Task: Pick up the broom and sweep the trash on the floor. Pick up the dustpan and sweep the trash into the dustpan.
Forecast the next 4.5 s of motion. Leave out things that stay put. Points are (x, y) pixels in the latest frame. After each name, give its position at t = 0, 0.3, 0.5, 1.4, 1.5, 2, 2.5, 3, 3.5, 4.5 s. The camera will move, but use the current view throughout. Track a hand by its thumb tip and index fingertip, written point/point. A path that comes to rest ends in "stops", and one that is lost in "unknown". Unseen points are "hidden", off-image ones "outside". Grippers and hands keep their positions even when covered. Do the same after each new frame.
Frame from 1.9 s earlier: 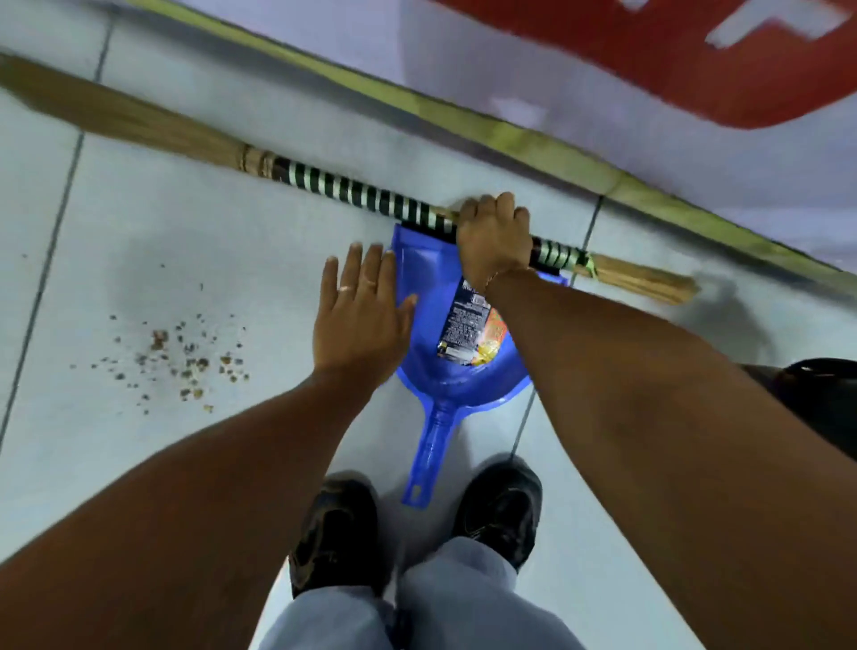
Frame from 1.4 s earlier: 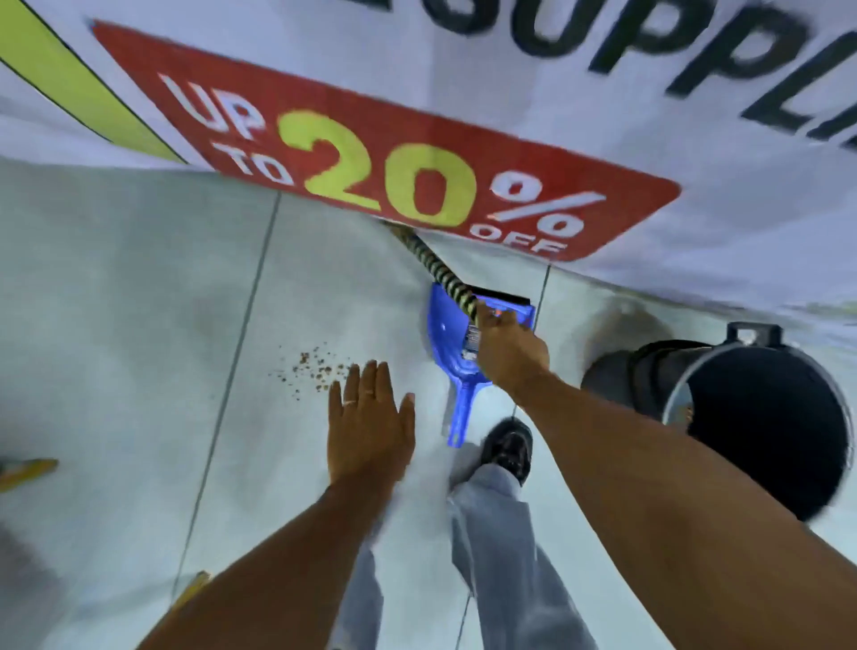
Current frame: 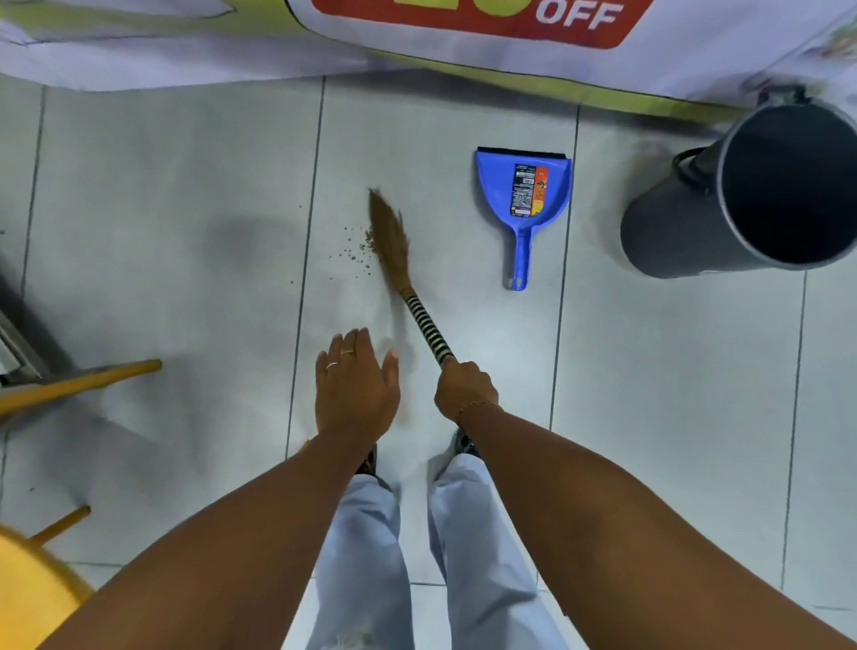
grass broom with striped handle: (428, 328) (407, 318) (445, 353) (382, 279) (411, 253) (409, 216) (426, 277) (379, 329) (458, 245) (576, 210)
pile of brown crumbs: (362, 248) (317, 242) (317, 242) (317, 242) (317, 242) (327, 227) (330, 261) stops
left hand: (387, 353)/(357, 330) (346, 365)/(318, 341) (332, 361)/(306, 333) (293, 320)/(266, 298) (313, 315)/(287, 294) (395, 247)/(363, 235) (412, 247)/(379, 233) (347, 281)/(319, 261) (385, 250)/(347, 232) (517, 251)/(496, 243)
right hand: (446, 377)/(451, 363) (436, 399)/(436, 362) (454, 430)/(460, 404) (399, 340)/(407, 325) (430, 302)/(436, 295) (455, 244)/(450, 243) (493, 331)/(464, 298) (413, 373)/(406, 364) (521, 332)/(508, 305) (594, 277)/(598, 273)

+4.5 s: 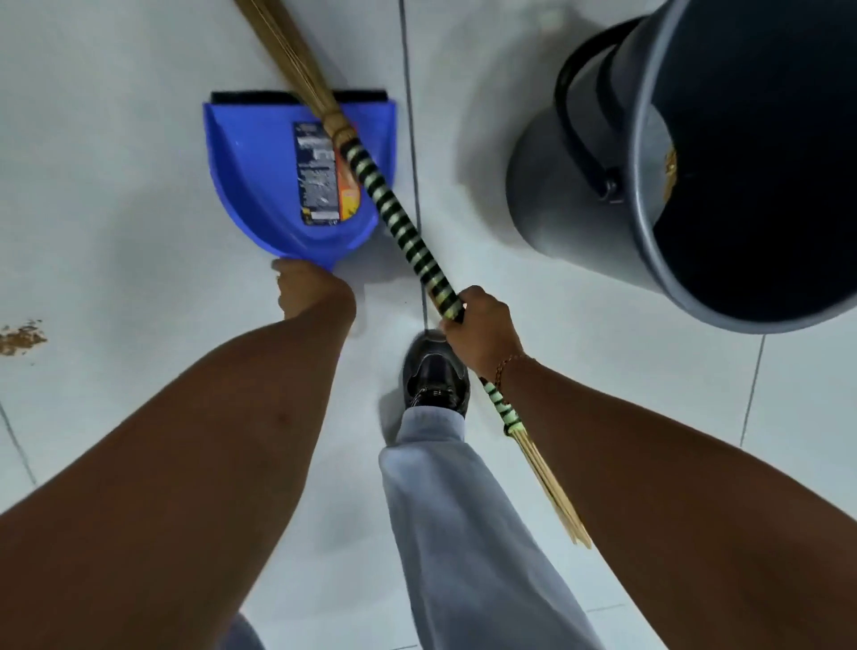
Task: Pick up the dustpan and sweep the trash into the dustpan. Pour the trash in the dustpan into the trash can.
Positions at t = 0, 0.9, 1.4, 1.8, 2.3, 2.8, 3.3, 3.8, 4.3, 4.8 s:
grass broom with striped handle: (388, 208) (26, 397) (187, 436) (203, 431) (209, 426) (228, 449) outside (513, 350) (656, 340) (500, 325)
blue plastic dustpan: (303, 181) outside outside outside outside outside outside outside outside (358, 94)
pile of brown crumbs: (20, 338) (20, 338) (33, 329) (28, 381) outside outside outside outside outside outside
left hand: (319, 279)/(286, 265) outside outside outside outside outside outside (34, 369)/outside outside/(804, 229) (163, 364)/(155, 290)
right hand: (447, 318)/(458, 300) (95, 488)/(112, 431) (231, 487)/(231, 486) (254, 489)/(242, 492) (254, 495)/(251, 490) (275, 506)/(277, 496) (106, 536)/(90, 453) (539, 458)/(537, 363) (714, 451)/(667, 353) (608, 455)/(574, 368)

